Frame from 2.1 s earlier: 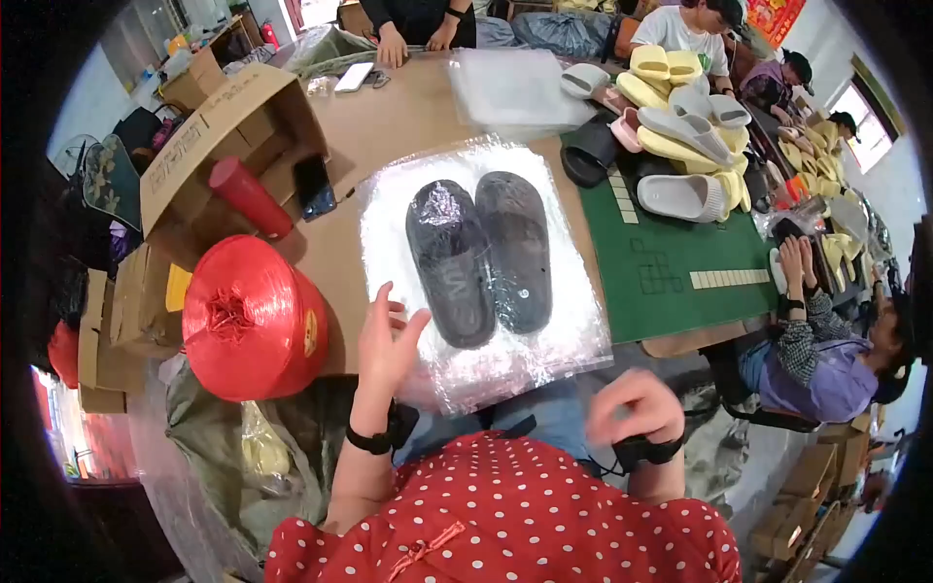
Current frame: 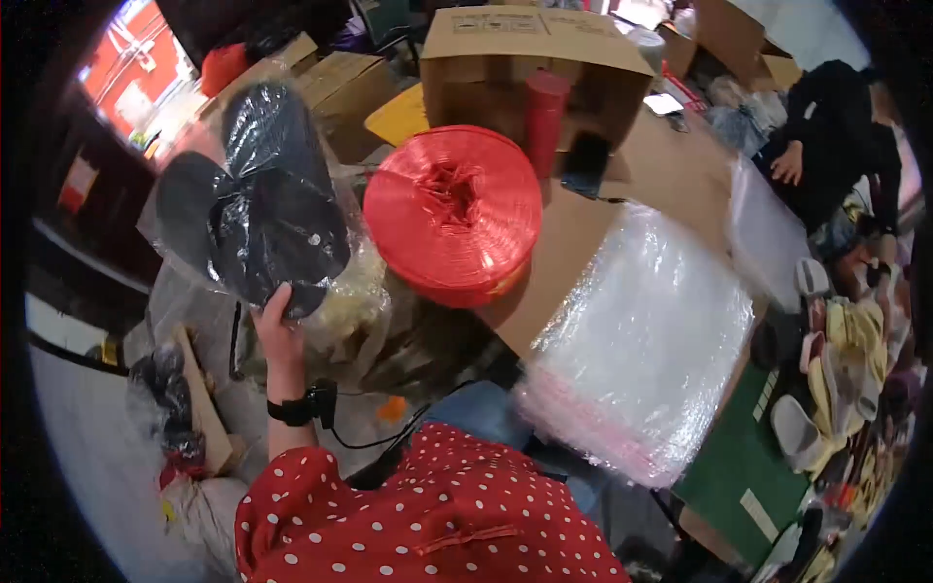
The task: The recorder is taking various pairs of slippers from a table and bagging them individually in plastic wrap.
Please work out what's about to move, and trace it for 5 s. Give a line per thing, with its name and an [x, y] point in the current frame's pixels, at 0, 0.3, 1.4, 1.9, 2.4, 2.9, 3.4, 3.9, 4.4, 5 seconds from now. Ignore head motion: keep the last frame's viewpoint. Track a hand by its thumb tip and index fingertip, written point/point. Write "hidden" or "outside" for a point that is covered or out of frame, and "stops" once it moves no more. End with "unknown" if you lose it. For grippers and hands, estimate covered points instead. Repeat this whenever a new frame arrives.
black slippers in clear bag: [255, 204] [327, 302] [354, 271] stops
pair of white slippers: hidden hidden hidden [792, 557] [792, 557] [768, 509] [727, 496] [719, 497] [701, 490] [679, 491]
left hand: [290, 294]/[275, 273] [306, 319]/[311, 315] [464, 284]/[457, 249] [611, 396]/[633, 351] [603, 392]/[624, 348] [610, 393]/[633, 349] [616, 390]/[630, 342] [588, 407]/[615, 375] [602, 409]/[634, 375] [627, 352]/[634, 357]
right hand: [646, 506]/[639, 507] [641, 487]/[634, 488] [630, 517]/[627, 516] [727, 452]/[739, 447] [726, 401]/[740, 413] [759, 509]/[777, 514] [712, 503]/[717, 507] [698, 508]/[706, 507] [670, 508]/[692, 494] [646, 509]/[673, 490]

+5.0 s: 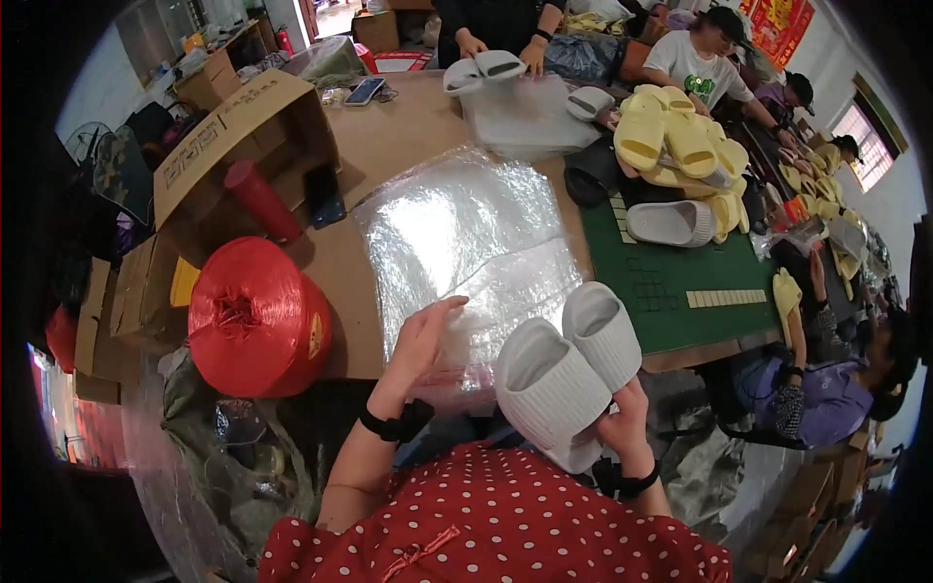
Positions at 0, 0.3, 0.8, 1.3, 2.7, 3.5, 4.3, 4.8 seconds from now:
pair of white slippers: [569, 372] [531, 367] [551, 365] [483, 270] [487, 258] [487, 258] [509, 243] [319, 276]
clear plastic bag: [469, 277] [471, 274] [476, 274] [486, 276] [482, 252] [485, 249] [507, 238] [305, 282]
left hand: [445, 305]/[461, 302] [459, 317]/[467, 304] [485, 355]/[509, 322] [510, 396]/[556, 369] [401, 330]/[411, 324] [433, 321]/[412, 299] [448, 314]/[447, 287] [349, 381]/[324, 353]
right hand: [596, 396]/[594, 365] [564, 397]/[556, 364] [551, 382]/[558, 368] [486, 275]/[494, 268] [595, 288]/[589, 288] [519, 325]/[525, 298] [543, 319]/[589, 279] [496, 356]/[501, 312]

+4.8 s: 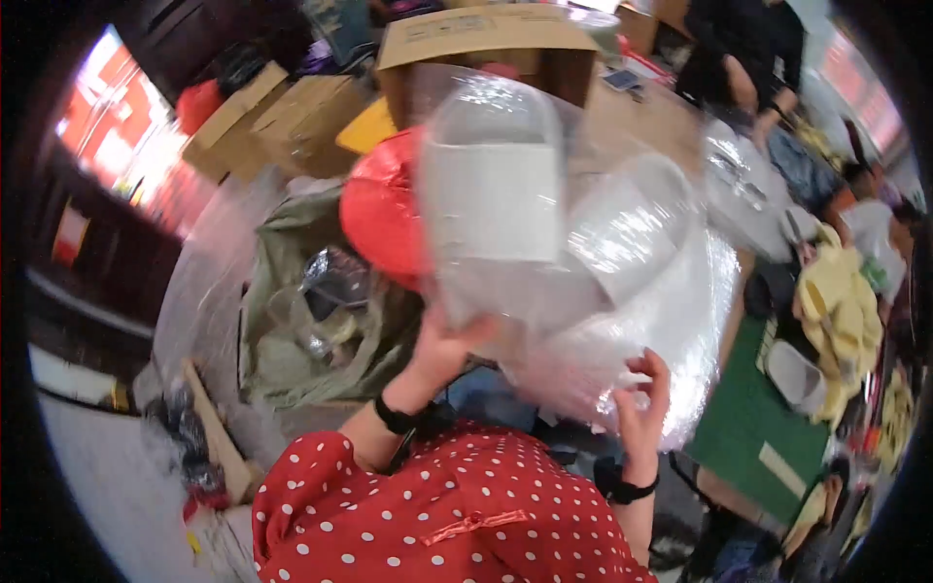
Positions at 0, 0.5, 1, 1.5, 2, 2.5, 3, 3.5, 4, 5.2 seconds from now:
pair of white slippers: [542, 219] [315, 269] [317, 261] [286, 321] [353, 285] [342, 299] stops
clear plastic bag: [542, 219] [314, 272] [318, 263] [287, 322] [351, 287] [342, 302] stops
pair of yellow slippers: [831, 292] [831, 292] [831, 292] [831, 292] [831, 292] [831, 292] [831, 292] [831, 292] [831, 292] [770, 330]
left hand: [486, 321]/[479, 282] [334, 306]/[313, 297] [338, 279]/[336, 280] [281, 356]/[277, 357] [370, 324]/[365, 327] [357, 330]/[355, 338] [384, 334]/[385, 339] [384, 331]/[367, 315] [561, 382]/[583, 342] [580, 371]/[594, 327]
right hand: [616, 386]/[645, 353] [639, 370]/[644, 361] [635, 368]/[638, 362] [638, 369]/[641, 363] [640, 373]/[642, 368] [632, 368]/[635, 362] [630, 372]/[633, 364] [623, 368]/[627, 361] [702, 379]/[714, 372] [719, 371]/[725, 369]

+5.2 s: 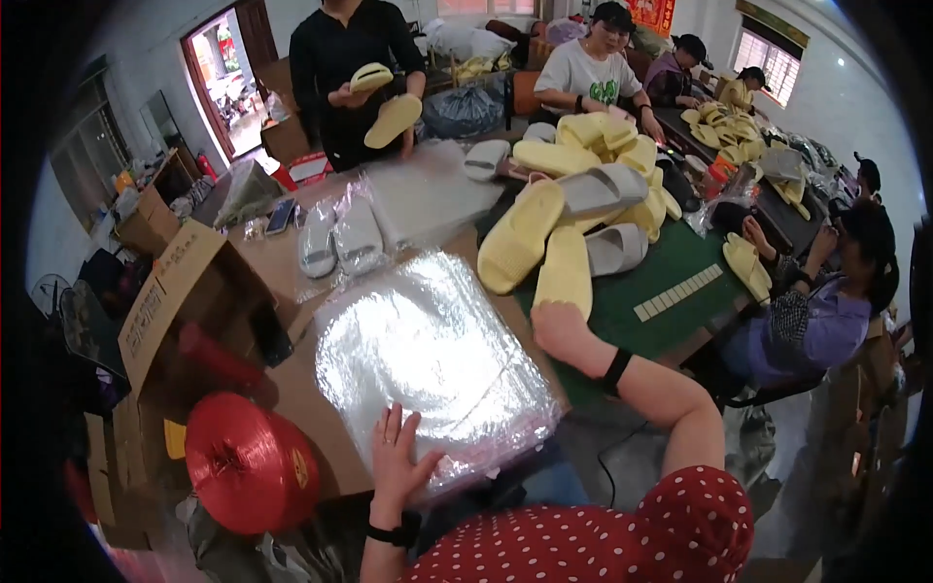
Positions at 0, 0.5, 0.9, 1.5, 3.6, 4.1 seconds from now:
pair of yellow slippers: [542, 255] [540, 287] [575, 298] [562, 315] [510, 441] [451, 393]
clear plastic bag: [430, 364] [430, 364] [430, 364] [430, 364] [414, 379] [417, 386]
left hand: [441, 453]/[416, 418] [441, 452]/[415, 417] [441, 451]/[417, 415] [442, 449]/[418, 414] [413, 410]/[413, 401] [458, 442]/[470, 421]
right hand: [538, 328]/[541, 321] [555, 291]/[549, 255] [575, 303]/[588, 294] [575, 313]/[572, 294] [529, 446]/[517, 425] [459, 395]/[466, 386]

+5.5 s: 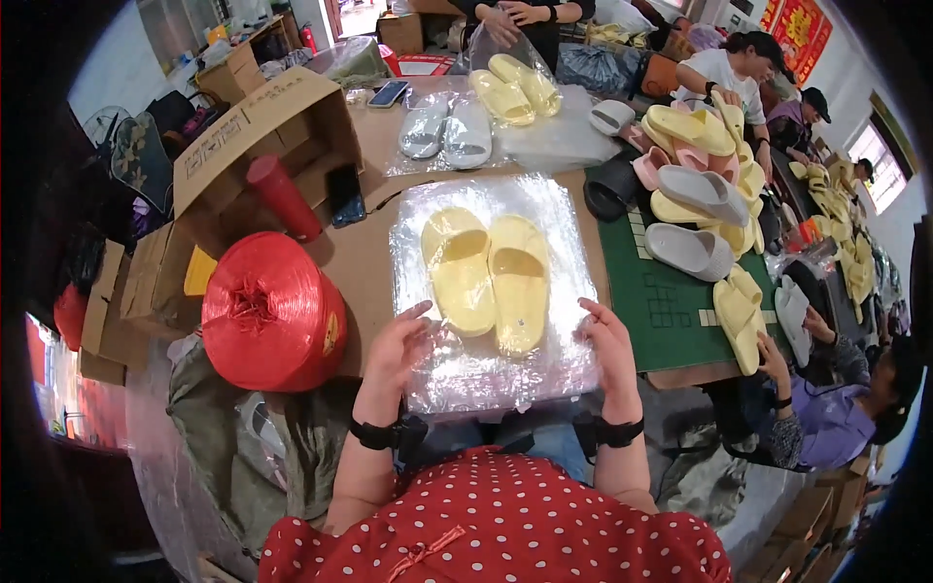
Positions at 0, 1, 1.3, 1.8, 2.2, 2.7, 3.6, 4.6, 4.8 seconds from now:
pair of yellow slippers: [488, 277] [282, 316] [190, 443] [259, 407] stops
clear plastic bag: [493, 284] [278, 301] [184, 443] [259, 411] stops
pair of yellow slippers: [739, 316] [739, 316] [739, 316] [739, 316] [731, 310] [722, 311] [682, 340] [639, 379] [634, 377]
left hand: [416, 316]/[428, 307] [333, 402]/[319, 380] [222, 456]/[207, 457] [342, 373]/[328, 350] [467, 361]/[461, 325] [468, 361]/[461, 325] [485, 364]/[480, 318] [496, 330]/[499, 324] [514, 372]/[512, 332]
right hand: [583, 323]/[581, 301] [522, 359]/[527, 315] [526, 336]/[523, 319] [549, 334]/[548, 326] [733, 321]/[747, 312] [733, 312]/[733, 305] [685, 347]/[695, 330] [655, 374]/[643, 348] [647, 373]/[642, 347]

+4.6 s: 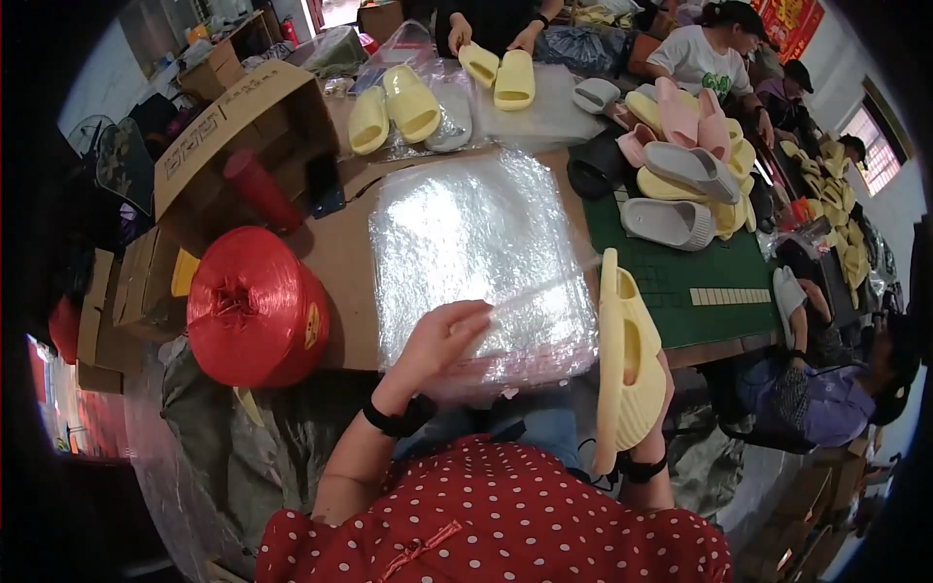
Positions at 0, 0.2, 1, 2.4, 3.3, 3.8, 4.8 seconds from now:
pair of yellow slippers: [627, 361] [622, 360] [558, 370] [470, 261] stops
left hand: [477, 316]/[481, 309] [499, 358]/[495, 316] [496, 325]/[506, 310] [460, 344]/[461, 325] [413, 378]/[438, 343] [421, 378]/[428, 371] [404, 307]/[400, 324]
right hand: [644, 355]/[631, 329] [636, 356]/[630, 328] [575, 381]/[582, 372] [770, 559]/[749, 582] [615, 353]/[618, 345] [577, 359]/[556, 350] [512, 315]/[510, 290]

